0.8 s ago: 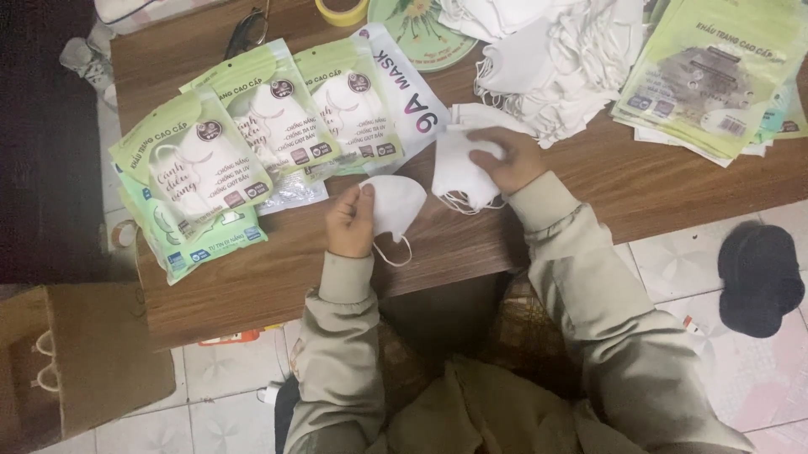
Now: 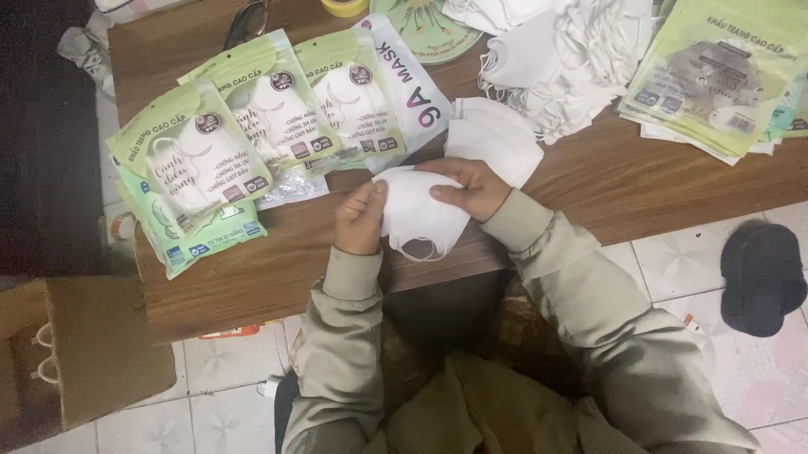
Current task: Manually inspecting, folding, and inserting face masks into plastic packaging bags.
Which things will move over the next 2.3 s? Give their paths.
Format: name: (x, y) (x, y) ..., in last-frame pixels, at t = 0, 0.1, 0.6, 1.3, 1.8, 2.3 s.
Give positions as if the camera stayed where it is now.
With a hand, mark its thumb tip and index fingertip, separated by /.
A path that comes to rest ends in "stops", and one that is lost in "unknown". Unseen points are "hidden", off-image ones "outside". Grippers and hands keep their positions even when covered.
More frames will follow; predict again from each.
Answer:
white folded face mask: (424, 209) (423, 211) (406, 196) (404, 197) (404, 197) (397, 194)
white folded face mask: (492, 146) (492, 146) (468, 155) (466, 159) stops
right hand: (431, 190)/(419, 168) (429, 191)/(418, 169) (477, 170)/(481, 131) (479, 173)/(483, 137) (477, 169)/(481, 141) (474, 145)/(478, 135)

